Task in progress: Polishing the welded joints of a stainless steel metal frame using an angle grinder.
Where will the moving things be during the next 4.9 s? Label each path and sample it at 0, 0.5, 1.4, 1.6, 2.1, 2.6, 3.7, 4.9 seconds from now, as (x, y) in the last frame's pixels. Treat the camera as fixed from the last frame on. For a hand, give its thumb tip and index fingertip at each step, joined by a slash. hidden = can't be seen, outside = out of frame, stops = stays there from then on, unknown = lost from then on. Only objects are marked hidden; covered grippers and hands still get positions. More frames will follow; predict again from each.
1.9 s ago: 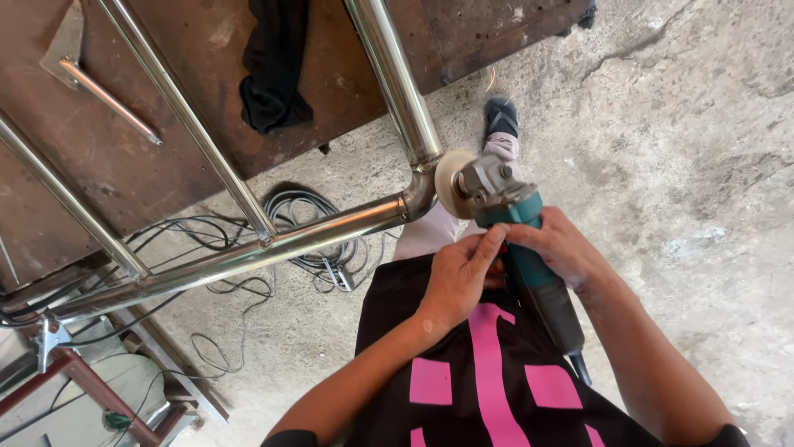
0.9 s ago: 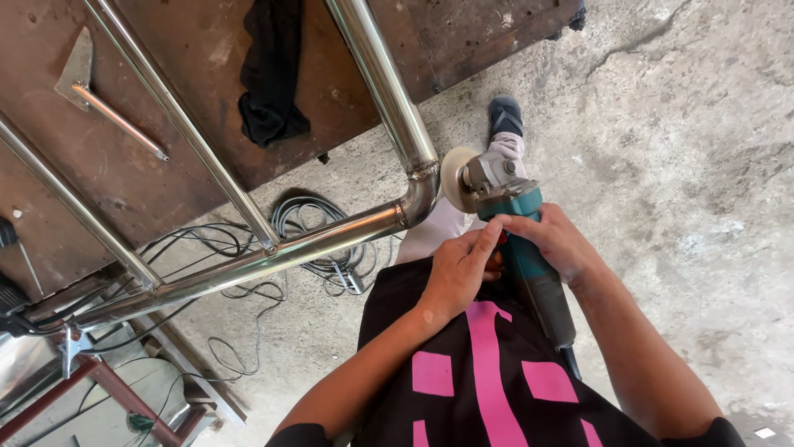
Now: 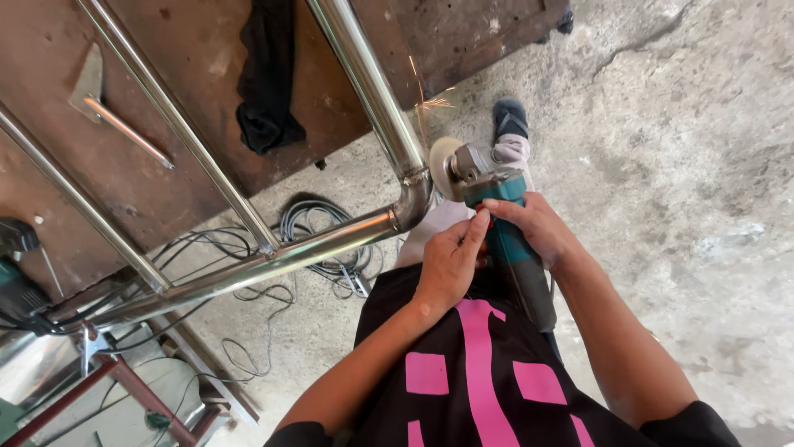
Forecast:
left hand: (488, 213)/(491, 251) (499, 208)/(496, 241) (500, 202)/(495, 229) (501, 203)/(493, 227) (502, 203)/(491, 220) (486, 209)/(491, 230) (472, 218)/(483, 219) (461, 217)/(483, 224)
right hand: (474, 202)/(489, 221) (477, 194)/(491, 212) (492, 181)/(484, 196) (493, 183)/(479, 196) (497, 181)/(479, 194) (469, 191)/(484, 209) (458, 208)/(489, 221) (455, 217)/(485, 222)

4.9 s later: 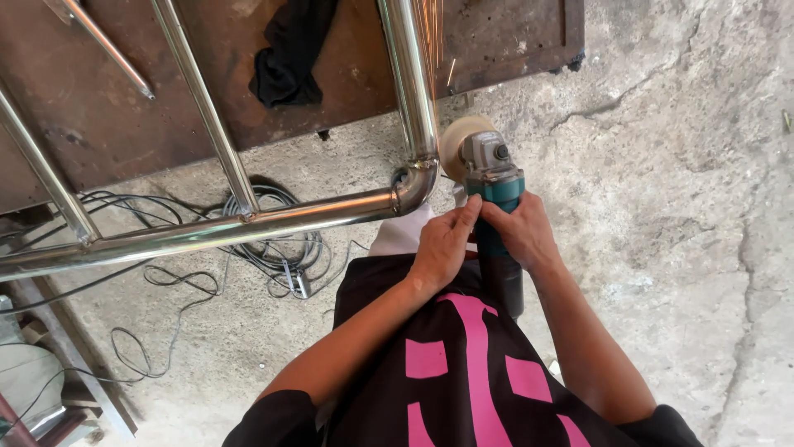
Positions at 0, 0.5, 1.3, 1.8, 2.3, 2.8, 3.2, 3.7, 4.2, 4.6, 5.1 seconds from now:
teal angle grinder: (495, 202) (506, 219) (503, 212) (500, 211) (506, 219) (502, 216) (500, 217) (494, 222) (489, 223) (484, 222) (492, 177)
left hand: (479, 198)/(486, 215) (496, 210)/(505, 231) (486, 203)/(499, 233) (484, 201)/(498, 231) (494, 208)/(503, 243) (490, 206)/(499, 240) (484, 210)/(494, 244) (475, 214)/(489, 249) (468, 213)/(484, 252) (463, 212)/(476, 254) (465, 177)/(497, 200)
right hand: (467, 200)/(488, 213) (475, 220)/(494, 230) (476, 210)/(494, 225) (469, 212)/(492, 223) (488, 218)/(498, 231) (482, 214)/(492, 231) (483, 218)/(493, 234) (464, 224)/(480, 240) (463, 230)/(482, 244) (459, 231)/(482, 246) (465, 197)/(500, 185)

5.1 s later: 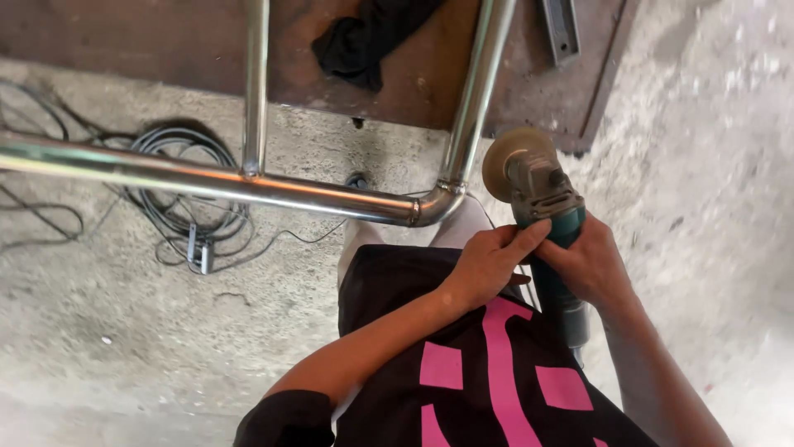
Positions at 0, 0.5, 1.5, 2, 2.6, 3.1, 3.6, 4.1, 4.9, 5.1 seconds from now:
teal angle grinder: (548, 227) (573, 182) (548, 184) (546, 186) (547, 188) (543, 189) (537, 189) (534, 192) (523, 196) (517, 194)
left hand: (545, 222)/(538, 247) (563, 190)/(563, 195) (543, 198)/(538, 180) (544, 199)/(538, 180) (549, 201)/(544, 187) (543, 203)/(542, 188) (531, 205)/(536, 186) (525, 207)/(538, 190) (508, 219)/(536, 200) (500, 225)/(531, 196)
right hand: (517, 236)/(541, 235) (553, 205)/(574, 178) (535, 210)/(544, 180) (534, 212)/(540, 182) (537, 212)/(541, 184) (536, 212)/(540, 182) (525, 213)/(533, 181) (514, 213)/(531, 183) (501, 208)/(523, 171) (503, 205)/(521, 170)

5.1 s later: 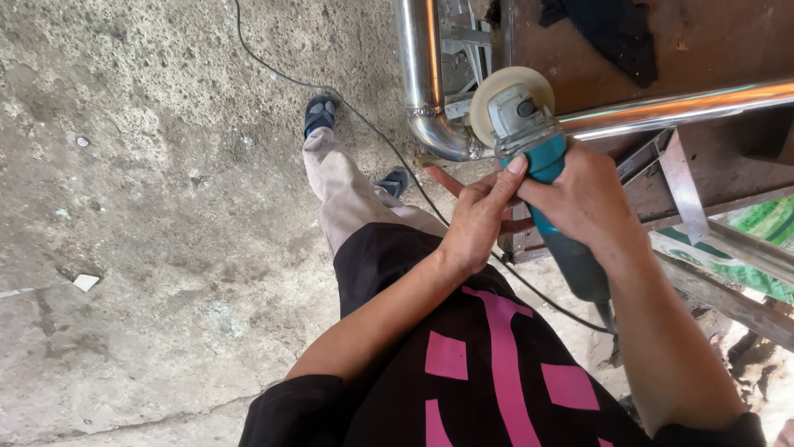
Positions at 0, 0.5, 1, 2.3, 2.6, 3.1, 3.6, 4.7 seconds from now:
teal angle grinder: (536, 171) (530, 162) (532, 161) (535, 149) (533, 144) (531, 127) stops
left hand: (523, 157)/(538, 187) (513, 144)/(536, 177) (515, 146)/(535, 182) (493, 138)/(536, 157) (487, 131)/(535, 148) (483, 120)/(534, 129) (491, 115)/(537, 128) (485, 111)/(526, 134)
right hand: (510, 167)/(542, 171) (498, 156)/(544, 152) (498, 156)/(542, 154) (510, 164)/(541, 158) (508, 153)/(543, 149) (509, 140)/(550, 130) (511, 133)/(540, 139) (507, 139)/(530, 142)

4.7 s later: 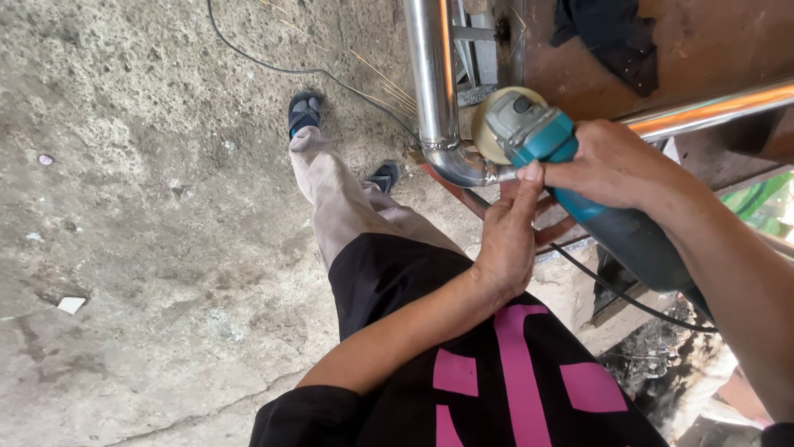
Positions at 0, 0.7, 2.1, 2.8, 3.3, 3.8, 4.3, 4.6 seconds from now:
teal angle grinder: (563, 171) (560, 172) (570, 194) (569, 205) (568, 213) (566, 223) (559, 234) (558, 237)
left hand: (530, 171)/(558, 176) (523, 172)/(556, 176) (544, 200)/(570, 200) (551, 215)/(566, 214) (555, 224)/(569, 219) (568, 232)/(561, 224) (562, 243)/(552, 234) (561, 244)/(548, 233)
right hand: (538, 179)/(556, 177) (531, 180)/(555, 174) (537, 197)/(562, 191) (541, 206)/(557, 194) (543, 214)/(563, 210) (530, 219)/(557, 213) (529, 230)/(551, 217) (531, 230)/(553, 212)

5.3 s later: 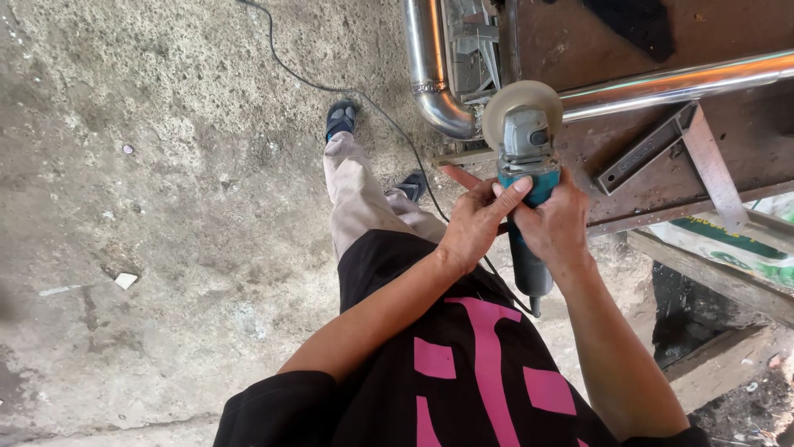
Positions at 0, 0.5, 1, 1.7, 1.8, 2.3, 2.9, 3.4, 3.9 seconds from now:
left hand: (527, 181)/(513, 182) (528, 182)/(514, 181) (527, 191)/(517, 192) (533, 195)/(524, 194) (533, 192)/(524, 192) (534, 189)/(526, 189) (534, 194)/(525, 187) (534, 197)/(522, 196) (534, 195)/(521, 195)
right hand: (505, 179)/(529, 180) (508, 182)/(530, 179) (501, 189)/(526, 186) (496, 197)/(527, 191) (495, 196)/(528, 189) (498, 190)/(528, 187) (503, 192)/(532, 186) (498, 200)/(529, 192) (499, 201)/(530, 192)

